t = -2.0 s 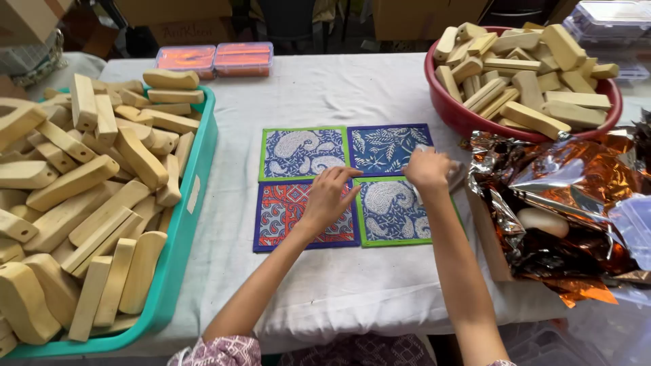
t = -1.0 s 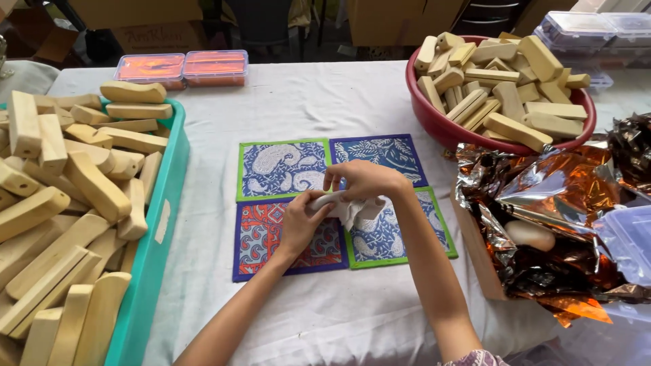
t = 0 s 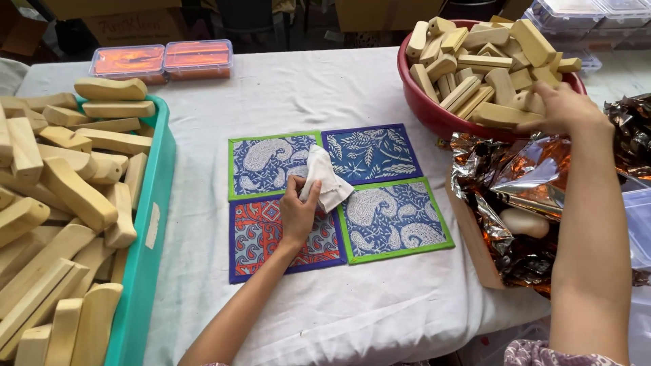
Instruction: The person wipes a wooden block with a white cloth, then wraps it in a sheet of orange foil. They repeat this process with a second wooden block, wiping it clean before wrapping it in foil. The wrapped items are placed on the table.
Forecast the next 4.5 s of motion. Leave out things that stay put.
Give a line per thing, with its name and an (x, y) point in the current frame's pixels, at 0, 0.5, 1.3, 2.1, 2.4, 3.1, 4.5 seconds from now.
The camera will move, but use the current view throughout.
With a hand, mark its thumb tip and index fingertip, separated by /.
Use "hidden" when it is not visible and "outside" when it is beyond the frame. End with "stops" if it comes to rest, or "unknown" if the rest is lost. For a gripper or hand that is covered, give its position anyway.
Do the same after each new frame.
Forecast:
white cloth: (324, 180) (295, 161) (385, 154) (360, 149) (369, 139) (391, 125) (398, 117)
curved wooden block: (442, 143) (350, 181) (363, 200) (344, 179) (338, 159) (384, 166) (391, 161)
curved wooden block: (433, 160) (338, 200) (349, 251) stops
left hand: (319, 181)/(309, 188) (298, 179)/(292, 181) (360, 189)/(355, 171) (354, 173)/(347, 147) (346, 156)/(334, 143) (392, 214)/(395, 180) (385, 195)/(384, 154)
right hand: (514, 132)/(532, 92) (367, 199)/(342, 158) (391, 129)/(389, 115) (355, 136)/(361, 107) (374, 125)/(373, 105) (411, 117)/(398, 94) (422, 110)/(396, 107)

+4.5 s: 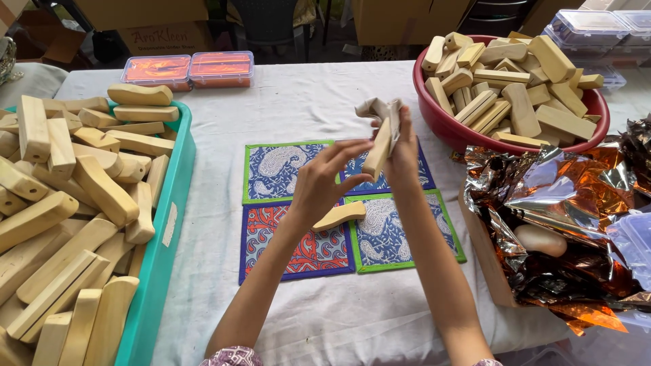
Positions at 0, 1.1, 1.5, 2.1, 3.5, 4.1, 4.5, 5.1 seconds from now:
white cloth: (384, 117) (348, 156) (377, 136) (343, 141) (329, 157) (375, 153) (358, 153) (334, 163)
curved wooden block: (378, 153) (333, 115) (346, 142) (342, 110) (320, 118) (322, 183) (317, 192) (317, 192)
left hand: (373, 183)/(371, 144) (314, 137)/(291, 99) (339, 159)/(338, 134) (346, 158)/(317, 114) (313, 154)/(295, 101) (332, 191)/(320, 165) (348, 162)/(335, 139) (317, 145)/(316, 138)
right hand: (405, 109)/(383, 109) (352, 141)/(343, 129) (370, 135)/(365, 113) (355, 123)/(339, 128) (335, 139)/(326, 133) (365, 139)/(363, 136) (383, 111)/(349, 115) (377, 117)/(338, 109)

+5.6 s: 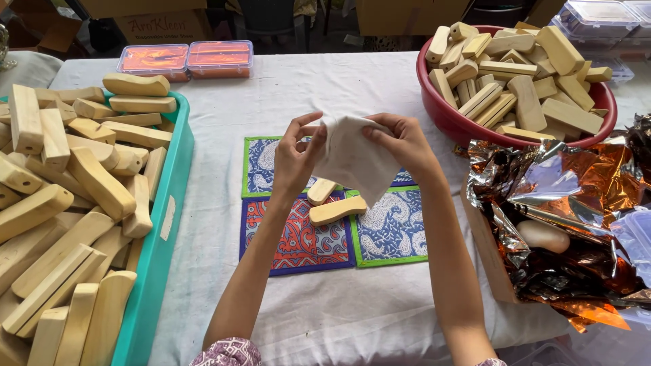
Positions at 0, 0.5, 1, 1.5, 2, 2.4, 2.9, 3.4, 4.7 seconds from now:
white cloth: (354, 155) (403, 152) (337, 135) (376, 117) (350, 125) (388, 109) (351, 124) (377, 107) (378, 104)
curved wooden block: (338, 209) (350, 207) (326, 147) (375, 154) (351, 115) (371, 139) (358, 140) (356, 129) (384, 154)
left hand: (324, 130)/(318, 115) (365, 208)/(353, 195) (340, 158)/(332, 136) (364, 173)/(366, 147) (359, 163)/(299, 107) (344, 146)/(350, 124) (370, 177)/(336, 105) (351, 147)/(331, 109) (365, 171)/(374, 144)
right hand: (366, 131)/(360, 125) (405, 129)/(409, 124) (353, 139)/(339, 141) (390, 102)/(374, 105) (357, 119)/(355, 109) (399, 105)/(386, 116) (372, 114)/(354, 118) (377, 111)/(371, 114) (397, 101)/(389, 98)

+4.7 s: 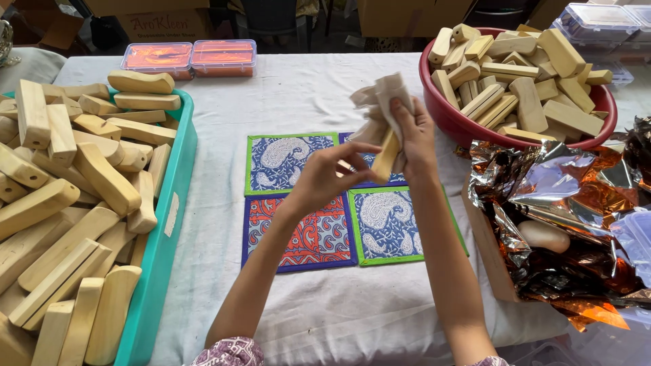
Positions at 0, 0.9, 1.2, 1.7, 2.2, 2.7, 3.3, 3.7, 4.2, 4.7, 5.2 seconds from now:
white cloth: (381, 105) (339, 129) (355, 118) (364, 106) (352, 128) (453, 107) (481, 110) (494, 114) stops
curved wooden block: (343, 168) (343, 168) (343, 168) (343, 168) (343, 168) hidden hidden hidden (333, 182) (337, 166) (298, 128)
curved wooden block: (387, 156) (326, 103) (333, 132) (366, 144) (332, 127) (350, 172) (349, 187) (352, 184) (359, 182) (365, 181) (384, 150)
left hand: (367, 172)/(377, 145) (356, 156)/(311, 98) (352, 150)/(304, 96) (374, 176)/(363, 116) (338, 132)/(318, 94) (358, 168)/(361, 148) (359, 186)/(367, 161) (357, 182)/(359, 144) (337, 175)/(339, 142) (339, 171)/(329, 152) (305, 123)/(303, 128)
right hand: (400, 102)/(391, 99) (347, 128)/(341, 112) (355, 128)/(348, 129) (382, 110)/(370, 113) (361, 117)/(348, 117) (462, 97)/(484, 81) (456, 119)/(484, 119) (417, 120)/(458, 85) (362, 180)/(353, 162) (369, 183)/(363, 162) (387, 146)/(392, 116)

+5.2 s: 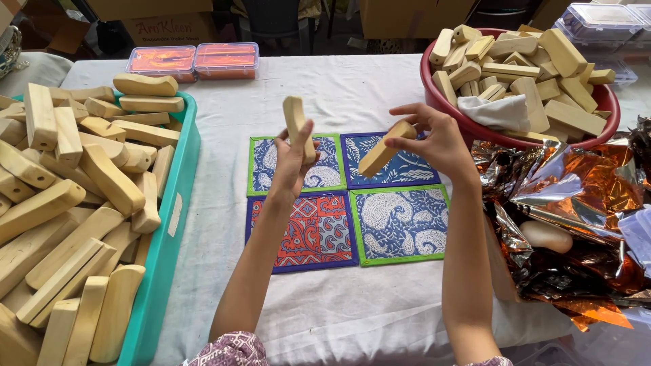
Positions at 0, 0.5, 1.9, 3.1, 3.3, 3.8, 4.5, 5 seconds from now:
curved wooden block: (298, 127) (356, 144) (345, 179) (345, 175) stops
curved wooden block: (386, 148) (371, 152) (352, 169) (347, 166) (348, 166) (348, 167) (354, 167) (354, 167)
left hand: (306, 122)/(305, 128) (351, 147)/(351, 133) (342, 194)/(343, 163) (329, 187)/(337, 161) (329, 187)/(337, 162) (328, 189)/(338, 164) (354, 173)/(351, 150) (357, 179)/(349, 163)
right hand: (388, 144)/(392, 114) (378, 151)/(377, 123) (368, 188)/(362, 167) (366, 186)/(360, 164) (366, 188)/(361, 166) (366, 189)/(361, 166) (402, 129)/(428, 80) (554, 119)/(595, 98)

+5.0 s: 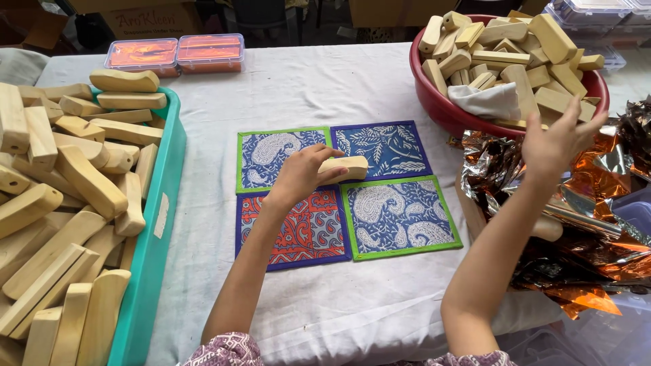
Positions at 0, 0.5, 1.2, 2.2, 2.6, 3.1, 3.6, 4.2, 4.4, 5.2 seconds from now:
orange and silver foil sheet: (572, 181) (566, 187) (541, 173) (554, 168) (552, 165) (557, 165) (559, 165) (554, 142) (505, 149) (278, 167)
left hand: (348, 172)/(340, 156) (347, 171)/(341, 155) (347, 173)/(339, 157) (334, 164)/(332, 149) (347, 163)/(345, 149) (520, 138)/(520, 118) (533, 145)/(536, 116) (492, 113)/(486, 115) (460, 91)/(449, 98) (254, 133)/(268, 133)
right hand: (544, 106)/(584, 85) (531, 141)/(542, 128) (563, 140)/(571, 128) (566, 120)/(601, 105) (569, 110)/(596, 100) (543, 122)/(569, 99) (532, 123)/(566, 104) (583, 101)/(595, 93) (544, 118)/(584, 94) (344, 159)/(339, 123)

